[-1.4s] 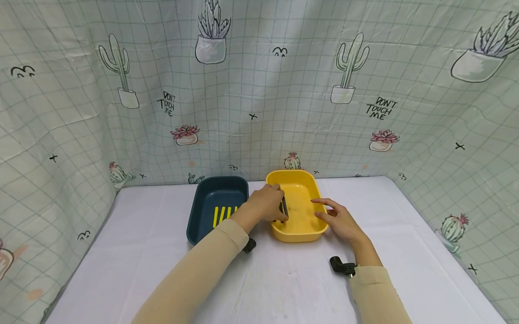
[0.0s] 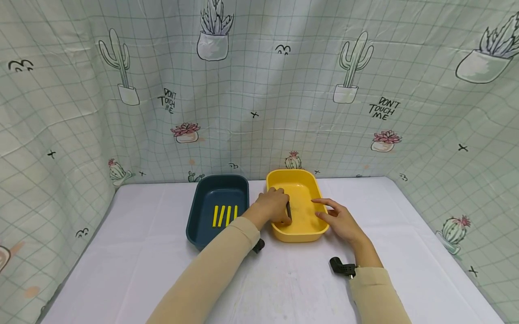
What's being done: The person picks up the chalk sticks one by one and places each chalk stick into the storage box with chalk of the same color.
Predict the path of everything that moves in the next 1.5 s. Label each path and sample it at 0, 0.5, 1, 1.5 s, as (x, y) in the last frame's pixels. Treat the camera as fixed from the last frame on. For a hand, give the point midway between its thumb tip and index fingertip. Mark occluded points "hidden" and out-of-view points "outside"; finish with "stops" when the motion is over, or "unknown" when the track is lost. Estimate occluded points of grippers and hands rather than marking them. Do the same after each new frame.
left hand: (291, 211) (293, 210) (293, 209) (293, 200)

